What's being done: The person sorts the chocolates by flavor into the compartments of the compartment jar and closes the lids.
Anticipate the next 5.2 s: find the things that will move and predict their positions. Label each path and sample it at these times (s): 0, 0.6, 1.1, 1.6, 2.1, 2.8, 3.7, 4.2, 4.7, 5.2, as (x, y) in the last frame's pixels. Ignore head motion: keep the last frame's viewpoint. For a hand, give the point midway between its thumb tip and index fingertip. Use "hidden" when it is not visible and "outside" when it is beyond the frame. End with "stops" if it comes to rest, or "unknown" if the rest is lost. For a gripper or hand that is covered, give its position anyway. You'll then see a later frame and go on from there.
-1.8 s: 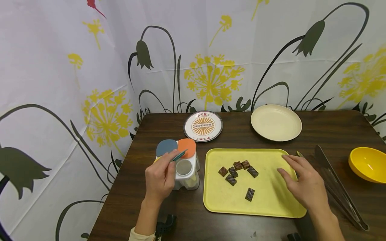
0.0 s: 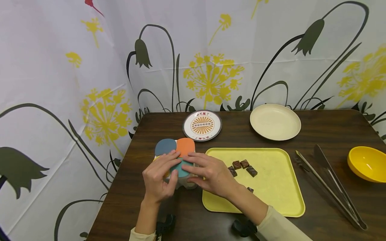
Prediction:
left hand: (172, 164) (170, 163) (169, 164) (169, 164) (169, 164) (173, 162) (176, 168) (175, 169) (173, 171) (173, 175)
right hand: (178, 173) (176, 174) (177, 172) (178, 172) (178, 173) (183, 159) (183, 155) (184, 160) (181, 170) (180, 178)

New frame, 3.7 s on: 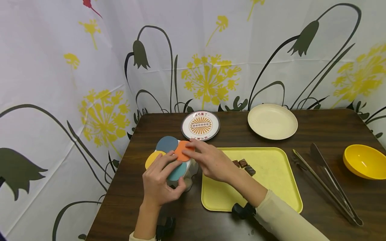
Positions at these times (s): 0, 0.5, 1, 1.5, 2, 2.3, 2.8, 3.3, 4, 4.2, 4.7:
right hand: (182, 155) (183, 160) (180, 170) (179, 177) (180, 177) (180, 176) (181, 175) (181, 174) (180, 167) (181, 164) (184, 163)

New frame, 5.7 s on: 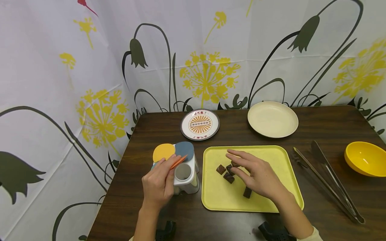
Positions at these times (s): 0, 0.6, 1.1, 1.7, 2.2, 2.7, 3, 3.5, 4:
metal tongs: (328, 178) (328, 178) (328, 178) (324, 174) (323, 174) (308, 168) (293, 169) (278, 177) (276, 177)
right hand: (221, 162) (290, 156) (316, 166) (318, 170) (314, 171) (299, 169) (285, 171) (267, 179) (265, 177)

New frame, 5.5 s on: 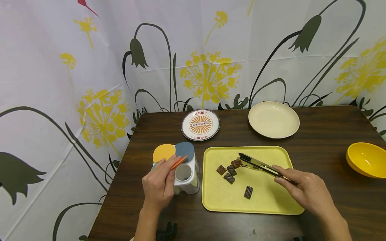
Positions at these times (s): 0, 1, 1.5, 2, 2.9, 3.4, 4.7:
metal tongs: (274, 172) (221, 176) (215, 177) (214, 176) (250, 176) (273, 188) (276, 192)
dark striped rectangular chocolate: (245, 159) (189, 173) (184, 174) hidden hidden hidden hidden
right hand: (266, 173) (216, 177) (210, 177) (210, 177) (242, 177) (264, 188) (268, 193)

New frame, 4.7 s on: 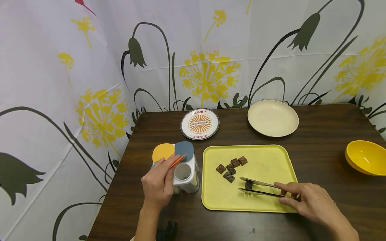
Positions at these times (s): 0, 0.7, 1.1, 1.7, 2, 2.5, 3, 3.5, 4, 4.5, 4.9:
metal tongs: (276, 190) (270, 182) (249, 177) (216, 173) (212, 173) (212, 174) (213, 173) (242, 169) (251, 182) stops
dark striped rectangular chocolate: (249, 186) (241, 176) (220, 173) (189, 173) (185, 173) (184, 173) hidden hidden hidden hidden hidden
right hand: (267, 191) (263, 182) (243, 178) (214, 174) (210, 174) (209, 174) (211, 175) (236, 170) (243, 182) stops

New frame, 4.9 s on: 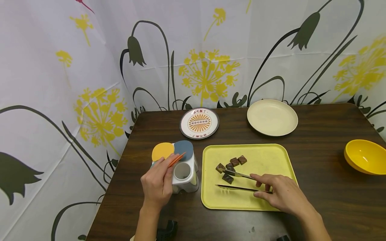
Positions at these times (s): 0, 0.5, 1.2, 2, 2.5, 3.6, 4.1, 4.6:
metal tongs: (252, 183) (254, 182) (254, 177) (231, 169) (217, 170) (215, 171) (243, 170) (252, 174)
dark striped rectangular chocolate: (228, 178) (228, 178) (227, 171) (199, 167) (186, 170) hidden hidden hidden
right hand: (243, 184) (245, 183) (247, 178) (226, 171) (213, 171) (213, 172) (235, 170) (242, 175)

